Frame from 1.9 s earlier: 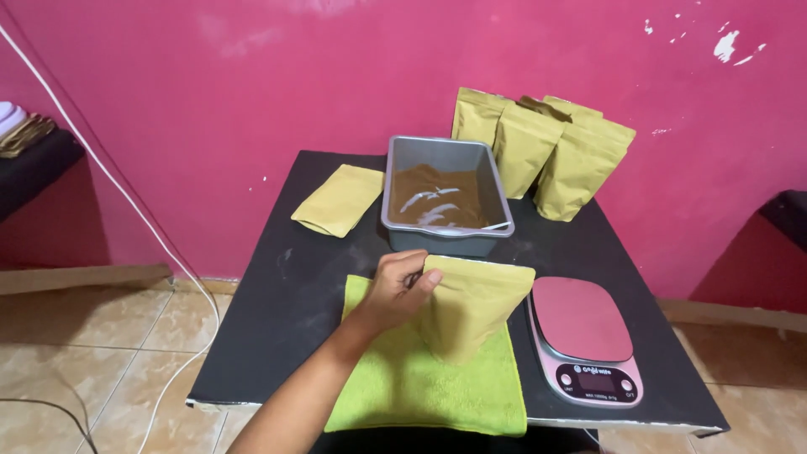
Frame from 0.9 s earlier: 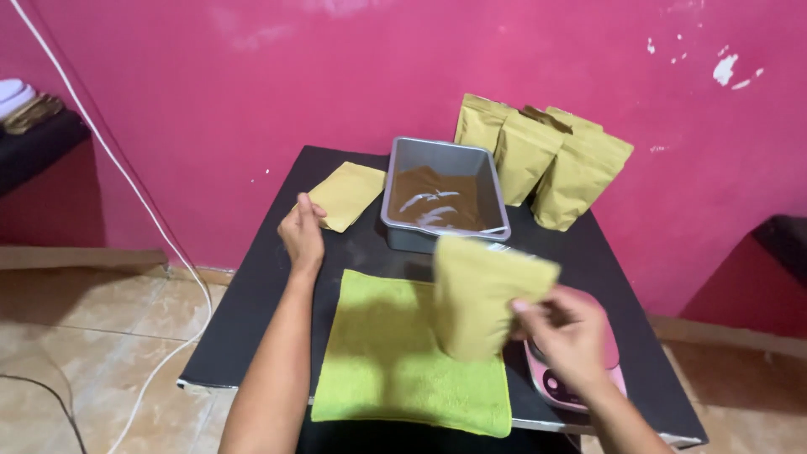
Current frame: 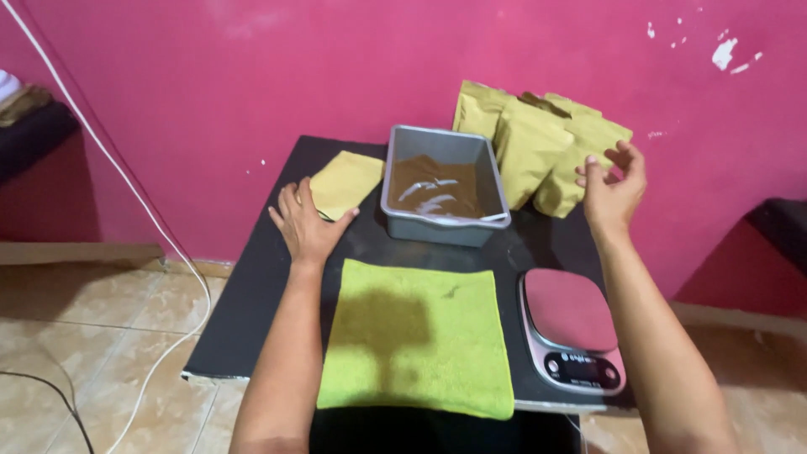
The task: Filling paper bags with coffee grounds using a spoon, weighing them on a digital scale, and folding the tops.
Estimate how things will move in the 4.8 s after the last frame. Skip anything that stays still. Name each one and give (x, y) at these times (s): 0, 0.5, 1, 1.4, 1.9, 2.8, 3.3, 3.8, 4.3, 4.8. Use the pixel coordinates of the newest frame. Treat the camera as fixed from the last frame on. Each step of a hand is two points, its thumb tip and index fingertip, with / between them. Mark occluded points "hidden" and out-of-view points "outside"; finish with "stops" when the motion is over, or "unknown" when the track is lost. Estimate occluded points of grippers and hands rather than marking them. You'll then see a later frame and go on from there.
kraft paper pouch with foil lining: (344, 183) (344, 183) (346, 185) (328, 158) (318, 118) (367, 129) (360, 129) (358, 138) (443, 167) (435, 207)
left hand: (354, 214)/(309, 179) (353, 214)/(294, 178) (351, 220)/(297, 184) (328, 188)/(277, 166) (284, 175)/(300, 167) (328, 193)/(354, 164) (319, 196)/(352, 171) (321, 197)/(355, 172) (391, 235)/(426, 215) (413, 260)/(448, 228)
right hand: (593, 159)/(624, 142) (670, 212)/(676, 206) (643, 209)/(642, 208) (636, 209)/(633, 212) (625, 209)/(621, 213) (600, 214)/(596, 219) (532, 266)/(560, 254) (523, 322)/(580, 268) (472, 272)/(481, 223) (456, 273)/(448, 276)

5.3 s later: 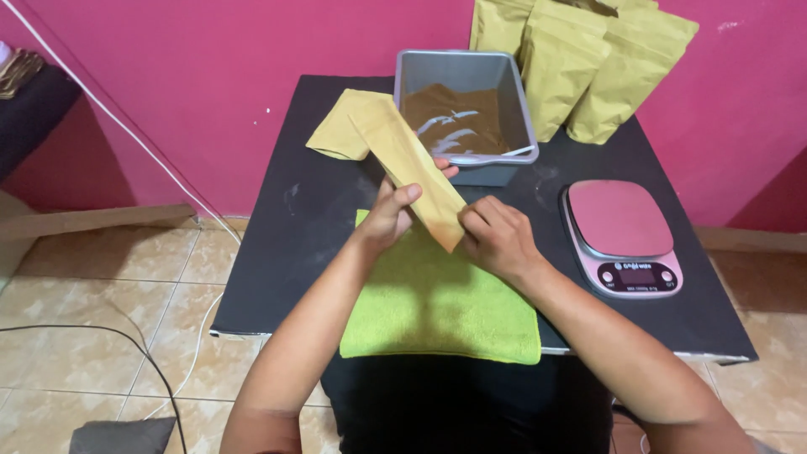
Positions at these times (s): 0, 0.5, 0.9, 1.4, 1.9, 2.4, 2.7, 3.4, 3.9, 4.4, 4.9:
kraft paper pouch with foil lining: (406, 170) (412, 178) (397, 170) (409, 175) (411, 182) (414, 179) (415, 179) (378, 167) (381, 175) (400, 195) (361, 141)
left hand: (416, 189)/(430, 154) (399, 166)/(405, 137) (390, 156)/(389, 138) (431, 181)/(412, 142) (430, 171)/(401, 149) (433, 168)/(406, 145) (441, 175)/(416, 147) (398, 160)/(367, 131) (426, 188)/(344, 126) (434, 214)/(370, 155) (389, 150)/(313, 111)
right hand: (474, 222)/(469, 227) (476, 207)/(485, 220) (475, 212)/(479, 215) (438, 251)/(462, 169) (440, 245)/(462, 172) (445, 243)/(459, 178) (441, 250)/(455, 178) (463, 215)/(467, 176) (468, 208)/(468, 180) (467, 207)/(468, 181) (459, 215)/(463, 183)

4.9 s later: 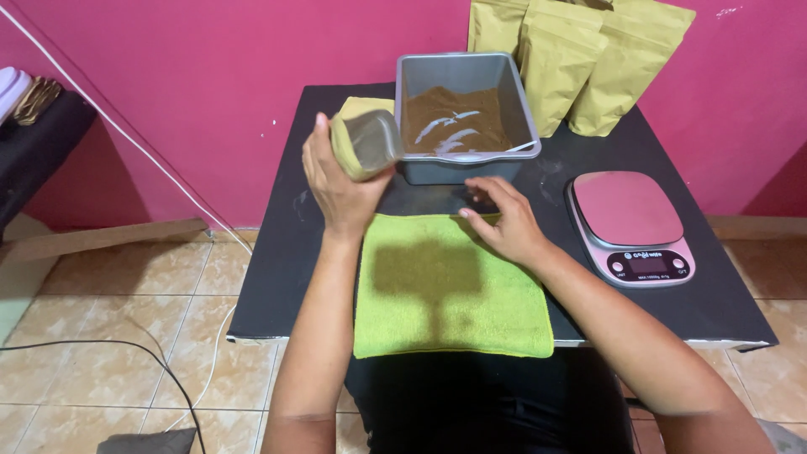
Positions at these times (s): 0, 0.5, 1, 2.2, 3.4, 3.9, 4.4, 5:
kraft paper pouch with foil lining: (363, 145) (354, 147) (348, 147) (342, 152) (346, 150) stops
white plastic spoon: (512, 149) (512, 149) (512, 149) (459, 145) (454, 145) (460, 156) (472, 140) (483, 140)
left hand: (391, 152)/(315, 118) (387, 151)/(325, 104) stops
right hand: (463, 213)/(466, 181) (466, 194)/(465, 153) (514, 154)/(507, 132) (518, 150)/(501, 141) (507, 153)/(498, 149) (514, 160)/(502, 157) (527, 154)/(512, 145) (536, 147)/(522, 144)

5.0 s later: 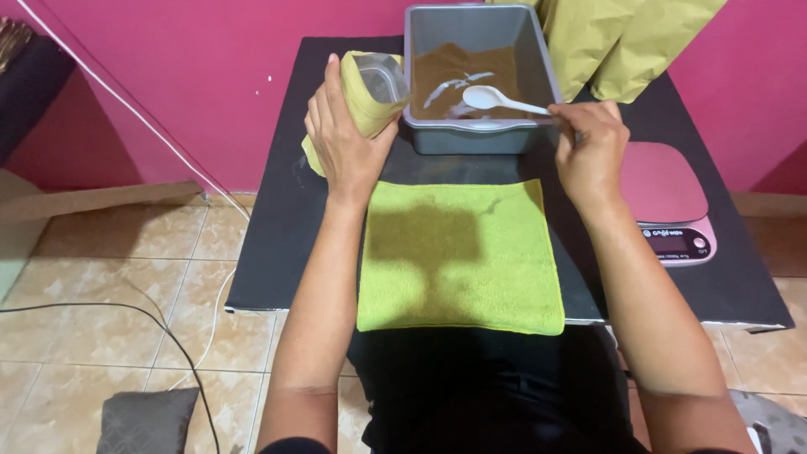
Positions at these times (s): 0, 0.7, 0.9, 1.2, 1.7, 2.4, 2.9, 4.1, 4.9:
kraft paper pouch with foil lining: (361, 107) (360, 108) (359, 108) (366, 107) (386, 111) (385, 111) (386, 111) (379, 106) (370, 101)
white plastic spoon: (507, 103) (497, 93) (494, 101) (494, 120) (498, 151) (490, 160) (492, 156) (504, 138) (550, 113)
gray plastic tub: (478, 77) (478, 77) (482, 75) (485, 67) (492, 63) (498, 69) (498, 69) (480, 82) (476, 97)
left hand: (399, 104)/(330, 60) (398, 104)/(330, 61) (399, 104)/(329, 61) (406, 108)/(335, 59) (421, 128)/(362, 57) (418, 131)/(365, 64) (419, 128)/(365, 63) (413, 120)/(351, 58) (403, 119)/(340, 54)
right hand: (564, 113)/(550, 109) (543, 113)/(535, 106) (542, 121)/(534, 115) (541, 137)/(534, 132) (548, 170)/(542, 156) (534, 176)/(532, 169) (539, 174)/(535, 168) (554, 159)/(547, 149) (588, 110)/(584, 105)

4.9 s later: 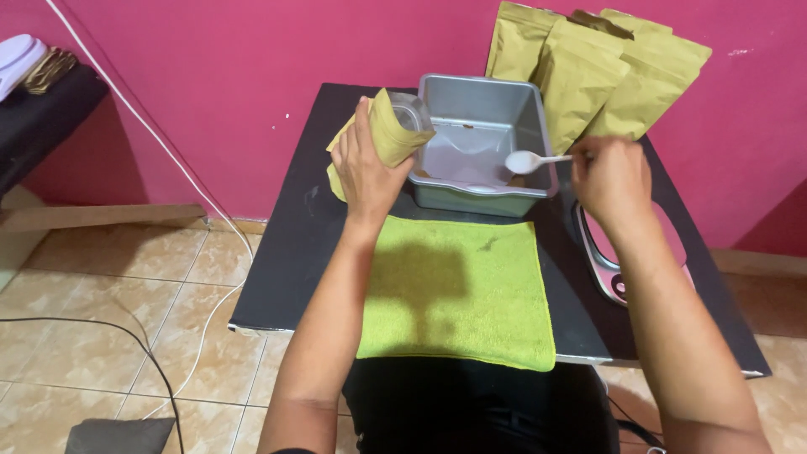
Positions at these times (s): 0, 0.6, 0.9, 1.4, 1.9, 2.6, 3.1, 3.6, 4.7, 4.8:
kraft paper pouch with foil lining: (385, 139) (379, 142) (381, 141) (379, 141) (372, 153) stops
white plastic spoon: (542, 160) (527, 180) (499, 180) (475, 179) (473, 162) (480, 122) (451, 114) (530, 178) (468, 163) (474, 159)
left hand: (412, 156)/(362, 98) (406, 162)/(363, 99) (407, 163)/(364, 99) (405, 165)/(364, 96) (392, 174)/(378, 119) (387, 173)/(390, 126) (399, 165)/(388, 124) (394, 167)/(387, 126) (392, 178)/(380, 121) (393, 178)/(382, 122)
right hand: (576, 160)/(572, 155) (543, 165)/(540, 166) (505, 175)/(509, 173) (485, 174)/(483, 174) (511, 153)/(507, 148) (522, 110)/(521, 110) (481, 103)/(481, 96) (565, 136)/(569, 148) (503, 150)/(500, 146) (509, 152)/(506, 147)

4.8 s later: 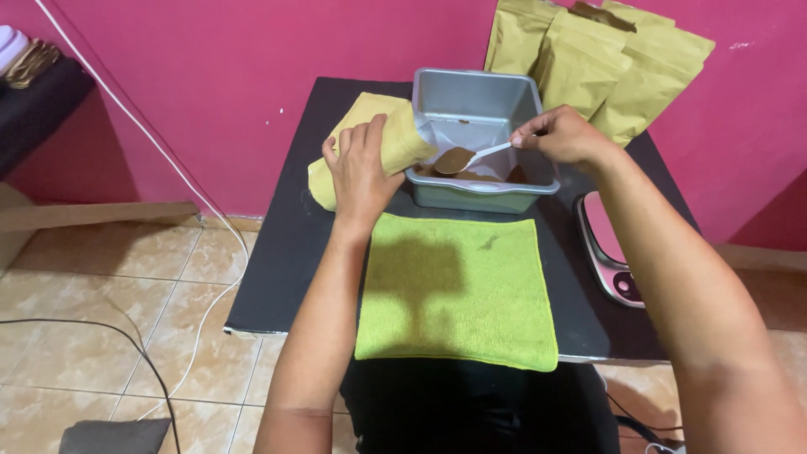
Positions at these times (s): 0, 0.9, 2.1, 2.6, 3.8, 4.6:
white plastic spoon: (477, 155) (430, 119) (464, 177) (474, 159) (503, 103) (466, 176)
left hand: (394, 176)/(383, 117) (408, 165)/(390, 121) (397, 179)/(387, 122) stops
right hand: (513, 149)/(510, 144) (454, 100)/(450, 98) (478, 167)/(476, 164) (509, 146)/(508, 141) (544, 81)/(540, 75) (479, 168)/(476, 166)

